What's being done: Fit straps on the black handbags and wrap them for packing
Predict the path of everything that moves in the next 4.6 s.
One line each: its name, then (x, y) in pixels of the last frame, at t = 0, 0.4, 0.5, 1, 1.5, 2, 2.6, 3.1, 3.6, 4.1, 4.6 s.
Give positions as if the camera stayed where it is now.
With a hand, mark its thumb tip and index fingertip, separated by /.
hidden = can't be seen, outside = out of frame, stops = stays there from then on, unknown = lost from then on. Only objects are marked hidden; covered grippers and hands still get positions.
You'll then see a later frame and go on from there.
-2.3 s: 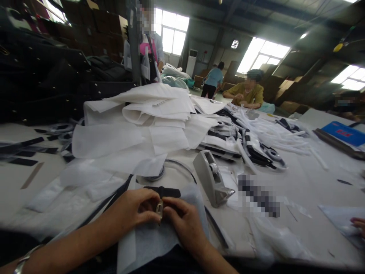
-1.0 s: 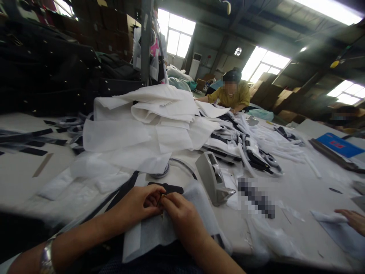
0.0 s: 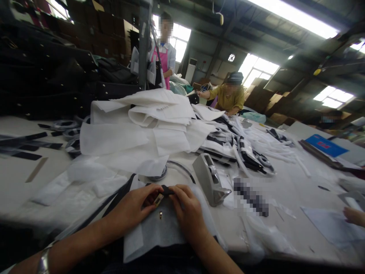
black strap with gold clasp: (159, 198) (157, 197) (157, 192) (164, 175) (168, 172) (167, 172) (165, 173) (165, 173) (166, 173) (164, 188) (160, 195)
black handbag with white protective sheet: (161, 235) (160, 231) (161, 229) (163, 225) (163, 223) (160, 224) stops
left hand: (157, 206)/(165, 194) (155, 202)/(163, 189) (156, 198)/(162, 185) (162, 181)/(165, 169) (166, 172)/(169, 175) (162, 173)/(167, 176) (165, 179)/(163, 181) (163, 178)/(164, 180) (164, 172)/(163, 172) (164, 191)/(165, 194) (162, 189)/(165, 187)
right hand: (174, 196)/(168, 189) (164, 195)/(158, 188) (164, 193)/(158, 184) (164, 180)/(163, 189) (167, 183)/(161, 183) (164, 183)/(163, 188) (163, 183)/(158, 185) (163, 183)/(157, 184) (164, 183)/(159, 183) (163, 185)/(158, 179) (163, 188)/(161, 187)

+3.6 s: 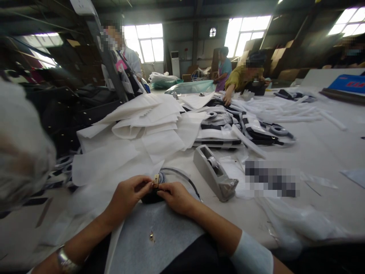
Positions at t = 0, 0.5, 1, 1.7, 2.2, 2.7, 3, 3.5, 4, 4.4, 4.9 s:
black strap with gold clasp: (156, 183) (155, 201) (154, 210) (153, 214) (152, 213) (152, 209) (152, 212) (152, 216) (153, 214) (151, 213) (152, 215)
black handbag with white protective sheet: (158, 244) (157, 247) (159, 246) (159, 252) stops
left hand: (152, 183)/(153, 183) (151, 206)/(155, 209) (154, 202)/(157, 199) (152, 201)/(153, 206) (152, 202)/(152, 208) (151, 207)/(150, 214) (153, 203)/(155, 206) (153, 203)/(153, 209) (150, 204)/(152, 211) (152, 203)/(157, 200) (152, 205)/(153, 211)
right hand: (158, 194)/(151, 196) (156, 197)/(148, 193) (157, 200)/(155, 199) (156, 202)/(159, 206) (155, 203)/(160, 206) (157, 200)/(161, 204) stops

